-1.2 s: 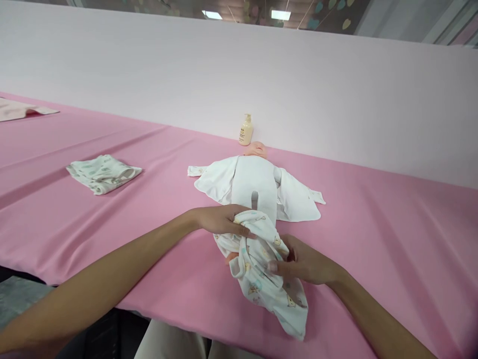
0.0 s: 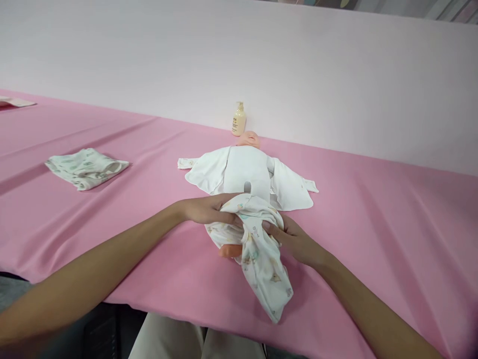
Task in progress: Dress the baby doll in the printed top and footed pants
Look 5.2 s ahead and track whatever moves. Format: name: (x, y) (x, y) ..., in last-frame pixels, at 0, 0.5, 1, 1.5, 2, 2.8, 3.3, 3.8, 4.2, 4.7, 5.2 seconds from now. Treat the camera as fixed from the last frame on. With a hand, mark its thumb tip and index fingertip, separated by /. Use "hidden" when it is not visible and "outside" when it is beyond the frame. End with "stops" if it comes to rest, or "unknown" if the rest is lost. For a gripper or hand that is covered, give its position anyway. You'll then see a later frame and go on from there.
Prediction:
printed white baby pants: (254, 245) (257, 237) (255, 244) (254, 247) (251, 239) (252, 236) (263, 246) (272, 251) (269, 254) (266, 250) (256, 233)
left hand: (240, 224)/(253, 216) (251, 236)/(260, 229) (252, 238)/(264, 232) (244, 236)/(261, 228) (236, 253)/(256, 239) (246, 250)/(252, 245) (259, 240)/(253, 238) (267, 250)/(252, 244) (273, 256)/(249, 248) (257, 241)/(256, 240) (254, 230)/(259, 221)
right hand: (263, 222)/(256, 226) (264, 210)/(255, 206) (264, 250)/(257, 242) (267, 282)/(261, 265) (266, 248)/(249, 241) (245, 260)/(244, 230) (260, 252)/(267, 235) (284, 254)/(283, 247) (287, 246)/(276, 250) (283, 246)/(268, 227) (271, 233)/(261, 215)

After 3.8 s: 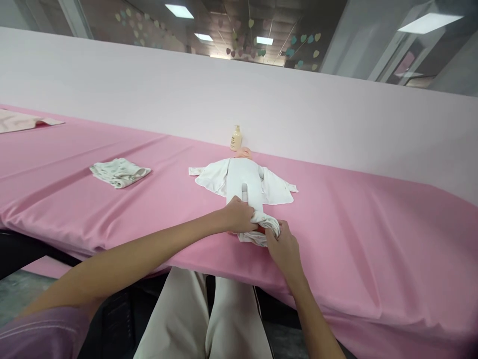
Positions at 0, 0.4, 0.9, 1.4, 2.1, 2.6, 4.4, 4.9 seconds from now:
printed white baby pants: (261, 227) (259, 229) (257, 224) (250, 212) (249, 213) (246, 214) (244, 206) (244, 208)
left hand: (258, 226)/(247, 224) (262, 229)/(246, 226) (250, 216)/(250, 217) (248, 209)/(251, 204) (244, 204)/(237, 203) (234, 197)/(224, 205) (231, 183)/(230, 192) (232, 184)/(228, 191)
right hand: (269, 227)/(269, 226) (271, 223)/(264, 229) (268, 220)/(258, 212) (259, 210)/(254, 202) (271, 197)/(256, 202) (262, 199)/(261, 214) (259, 185)/(259, 195) (258, 187)/(263, 195)

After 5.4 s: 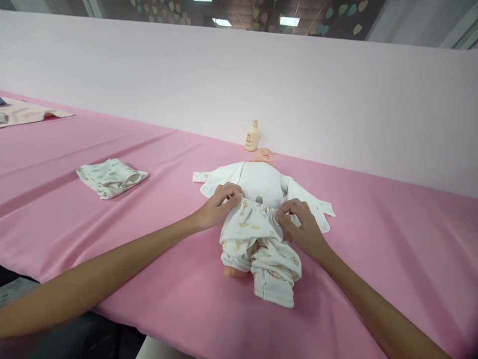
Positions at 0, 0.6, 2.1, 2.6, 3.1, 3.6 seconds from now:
left hand: (244, 198)/(240, 207) (249, 188)/(234, 199) (245, 201)/(244, 201) (245, 197)/(239, 201) (243, 188)/(239, 197) (243, 197)/(237, 198)
right hand: (277, 211)/(281, 220) (273, 193)/(289, 208) (283, 208)/(281, 211) (282, 210)/(285, 216) (293, 198)/(291, 210) (281, 206)/(286, 208)

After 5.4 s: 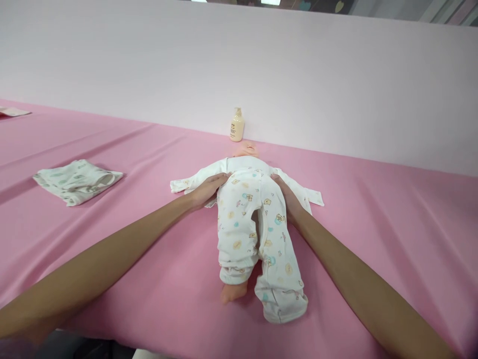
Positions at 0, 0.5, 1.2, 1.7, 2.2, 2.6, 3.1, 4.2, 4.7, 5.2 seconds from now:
printed white baby pants: (255, 231) (253, 234) (251, 228) (252, 227) (253, 227) (253, 220) (254, 217) (256, 213) (253, 217) (248, 218)
baby doll: (252, 188) (248, 187) (248, 187) (248, 187) (250, 188) (250, 182) (250, 180) (252, 178) (251, 180) (248, 184)
left hand: (234, 174)/(231, 185) (240, 179)/(235, 180) (238, 170)/(227, 181) (231, 175)/(227, 182) (229, 194)/(231, 190) (231, 190)/(236, 187) (230, 190)/(237, 185) (236, 184)/(240, 180) (233, 175)/(240, 177) (229, 171)/(225, 178)
right hand: (271, 174)/(262, 180) (263, 181)/(266, 181) (260, 171)/(261, 179) (268, 175)/(273, 187) (271, 197)/(265, 188) (269, 200)/(262, 197) (268, 197)/(261, 188) (262, 183)/(263, 187) (267, 182)/(262, 174) (269, 177)/(270, 187)

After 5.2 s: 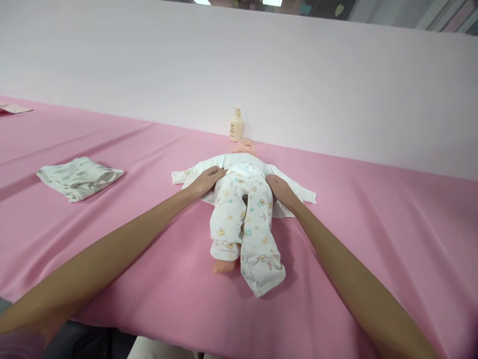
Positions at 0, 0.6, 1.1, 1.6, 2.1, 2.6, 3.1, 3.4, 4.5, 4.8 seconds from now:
left hand: (227, 170)/(223, 177) (242, 170)/(236, 169) (239, 159)/(232, 162) (224, 168)/(224, 168) (224, 188)/(228, 185) (221, 185)/(224, 180) (222, 182)/(223, 172) (224, 181)/(224, 172) (228, 182)/(228, 175) (228, 180)/(226, 174)
right hand: (266, 176)/(266, 186) (250, 167)/(251, 169) (249, 158)/(252, 161) (261, 167)/(262, 173) (267, 195)/(255, 182) (267, 189)/(258, 181) (267, 184)/(264, 179) (263, 186)/(258, 176) (256, 185)/(256, 172) (256, 185)/(258, 173)

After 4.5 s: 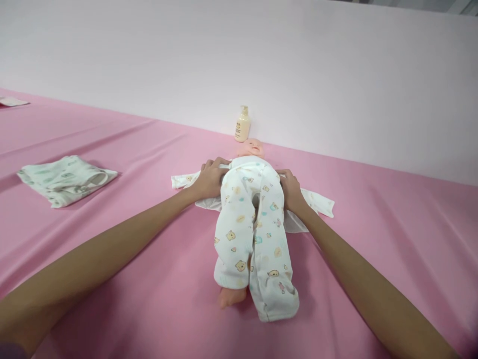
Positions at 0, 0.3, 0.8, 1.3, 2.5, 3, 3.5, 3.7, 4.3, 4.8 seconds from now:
left hand: (233, 188)/(233, 179) (233, 185)/(231, 179) (234, 188)/(232, 175) (232, 186)/(230, 177) (233, 181)/(233, 178) (231, 164)/(233, 163) (245, 171)/(240, 170) (245, 169)/(240, 170) (241, 158)/(239, 160) (231, 178)/(235, 164)
right hand: (265, 192)/(265, 177) (264, 192)/(267, 179) (267, 193)/(269, 176) (268, 189)/(269, 177) (272, 187)/(270, 178) (284, 173)/(275, 173) (270, 174)/(269, 173) (269, 174)/(270, 174) (269, 162)/(270, 166) (281, 185)/(274, 177)

